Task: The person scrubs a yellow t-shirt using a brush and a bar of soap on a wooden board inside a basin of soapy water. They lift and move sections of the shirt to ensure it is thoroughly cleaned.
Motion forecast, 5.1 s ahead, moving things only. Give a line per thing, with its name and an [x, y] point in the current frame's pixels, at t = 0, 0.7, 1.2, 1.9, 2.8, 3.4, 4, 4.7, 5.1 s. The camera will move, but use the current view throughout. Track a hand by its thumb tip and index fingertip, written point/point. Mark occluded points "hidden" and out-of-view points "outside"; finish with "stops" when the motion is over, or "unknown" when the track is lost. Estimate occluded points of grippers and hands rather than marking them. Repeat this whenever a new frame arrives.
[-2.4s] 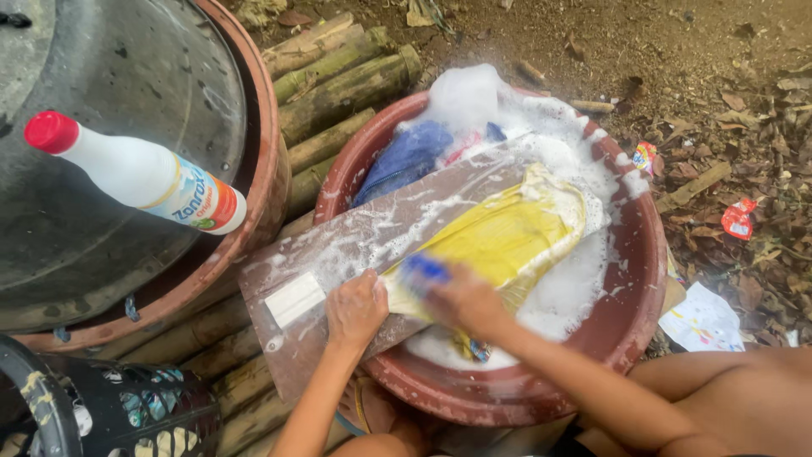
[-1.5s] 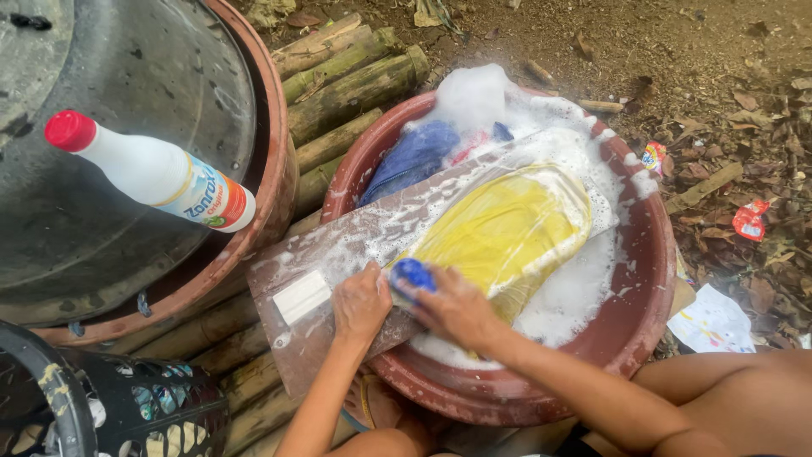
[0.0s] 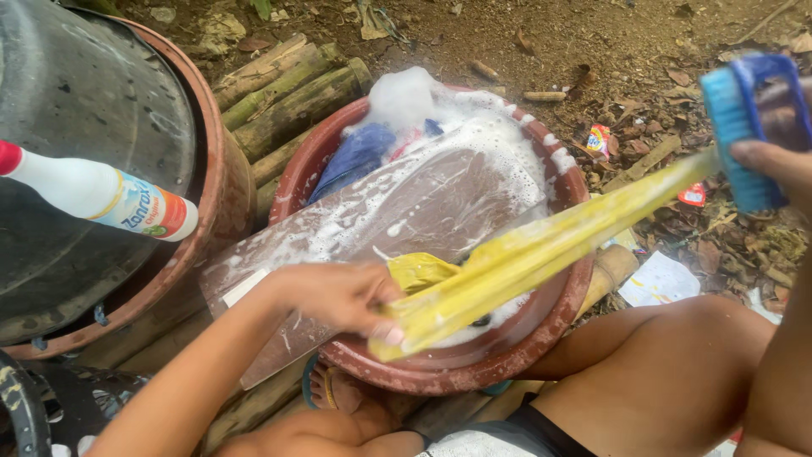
yellow t-shirt: [520, 260] [423, 240] [416, 239] [415, 242] [404, 247] [424, 217] [415, 232] [446, 261] [483, 256]
blue scrub brush: [757, 129] [468, 145] [464, 156] [445, 140] [429, 167] [383, 232] [487, 158] [420, 216] [615, 192]
left hand: [392, 329]/[390, 328] [328, 272]/[320, 275] [328, 272]/[321, 270] [329, 271]/[323, 274] [329, 273]/[322, 274] [330, 275]/[321, 275] [329, 274]/[320, 275] [387, 229]/[388, 236] [442, 276]/[434, 260]
right hand: [729, 153]/[746, 126] [444, 181]/[444, 166] [442, 189]/[440, 175] [439, 151]/[454, 137] [415, 191]/[409, 177] [394, 238]/[390, 218] [450, 184]/[450, 165] [429, 206]/[412, 174] [618, 212]/[593, 161]

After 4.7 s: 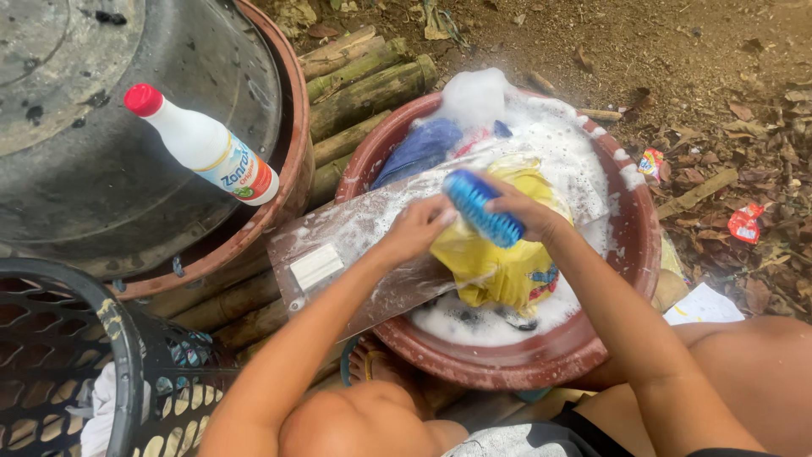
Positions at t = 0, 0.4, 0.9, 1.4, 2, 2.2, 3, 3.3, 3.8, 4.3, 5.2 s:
yellow t-shirt: [505, 254] [548, 252] [598, 295] [502, 233] [475, 240] [473, 240] [475, 236] [493, 223] [495, 226] [493, 226] [504, 245]
blue scrub brush: [482, 208] [709, 200] outside [402, 240] [483, 180] [513, 155] [534, 148] [422, 247] [441, 242] [447, 214] [484, 191]
left hand: [453, 216]/[450, 224] [494, 270]/[485, 254] [451, 357]/[436, 340] [383, 255]/[375, 262] [378, 259]/[373, 268] [380, 257]/[372, 270] [378, 259]/[371, 270] [378, 258]/[371, 265] [378, 260]/[370, 271] [378, 262]/[370, 269] [433, 235]/[432, 237]
right hand: [497, 198]/[477, 167] [715, 218]/[685, 168] outside [420, 251]/[411, 226] [478, 208]/[471, 192] [494, 182]/[491, 168] [508, 167]/[512, 158] [443, 252]/[433, 235] [457, 248]/[451, 230] [454, 235]/[445, 221] [491, 191]/[480, 162]

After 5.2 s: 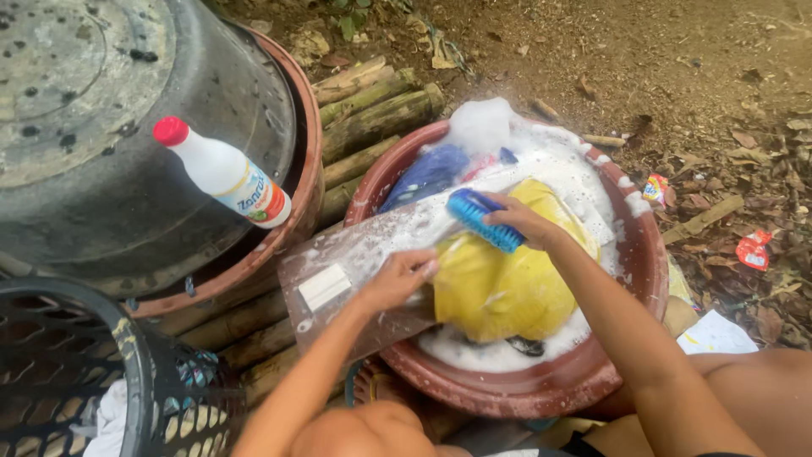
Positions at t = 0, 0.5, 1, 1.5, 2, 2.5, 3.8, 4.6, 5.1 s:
yellow t-shirt: [505, 273] [537, 272] [590, 296] [499, 257] [476, 260] [475, 261] [481, 263] [494, 254] [477, 266]
blue scrub brush: [485, 220] [700, 204] outside [573, 135] [540, 180] [500, 191] [565, 218] [455, 253] [479, 222]
left hand: [435, 264]/[435, 266] [488, 281]/[474, 272] [461, 306]/[458, 294] [408, 262]/[408, 270] [383, 279]/[372, 286] stops
right hand: [491, 220]/[480, 191] [711, 219]/[690, 173] outside [563, 148]/[577, 125] [515, 201]/[516, 181] [479, 225]/[475, 207] [536, 235]/[540, 220] [464, 276]/[462, 257] [478, 247]/[472, 226]

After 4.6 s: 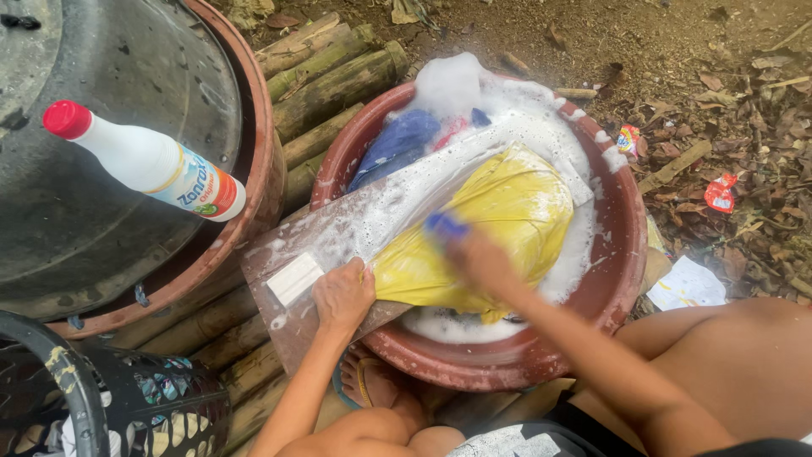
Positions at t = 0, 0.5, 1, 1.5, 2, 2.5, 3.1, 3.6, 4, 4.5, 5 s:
yellow t-shirt: [488, 228] [470, 243] [470, 246] [514, 257] [512, 260] [527, 270] [575, 260] [710, 261] [501, 222] [491, 218] [492, 221]
blue scrub brush: [445, 228] [470, 192] [485, 182] [493, 219] [532, 204] [546, 223] [779, 216] outside [415, 217] [398, 247] [393, 259]
left hand: [368, 269]/[359, 276] [368, 267]/[358, 275] [368, 271]/[358, 277] [454, 237]/[451, 232] [452, 381]/[451, 338] [482, 400]/[488, 370] [511, 273]/[505, 266] [471, 349]/[489, 318] [373, 258]/[363, 263] [369, 268]/[359, 278] [366, 270]/[357, 281]
right hand: [457, 253]/[453, 233] [470, 221]/[463, 198] [485, 215]/[480, 195] [513, 223]/[475, 189] [535, 206]/[518, 187] [558, 228]/[521, 197] outside/[755, 181] outside [435, 220]/[418, 192] [421, 254]/[405, 230] [418, 268]/[399, 247]

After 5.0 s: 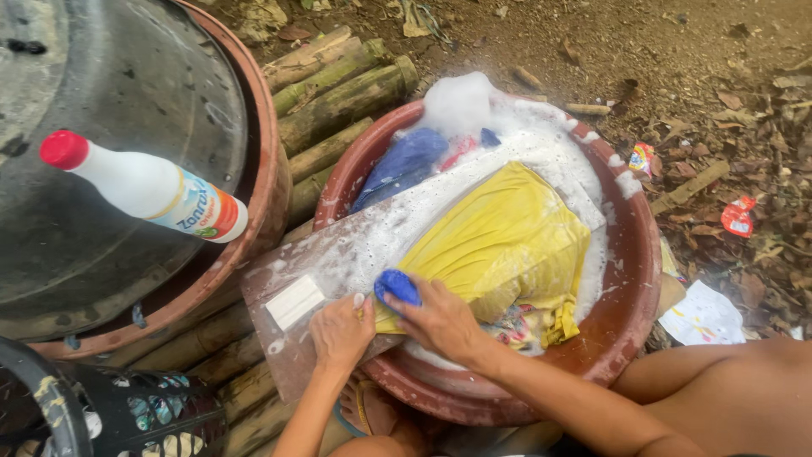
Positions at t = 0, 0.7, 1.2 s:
yellow t-shirt: [501, 251] [473, 265] [541, 288]
blue scrub brush: [397, 289] [544, 189] [595, 179]
left hand: [368, 299]/[359, 310] [367, 305]/[356, 312] [480, 412]/[487, 400]
right hand: [422, 297]/[404, 276] [524, 215]/[531, 203] [534, 228]/[537, 230]

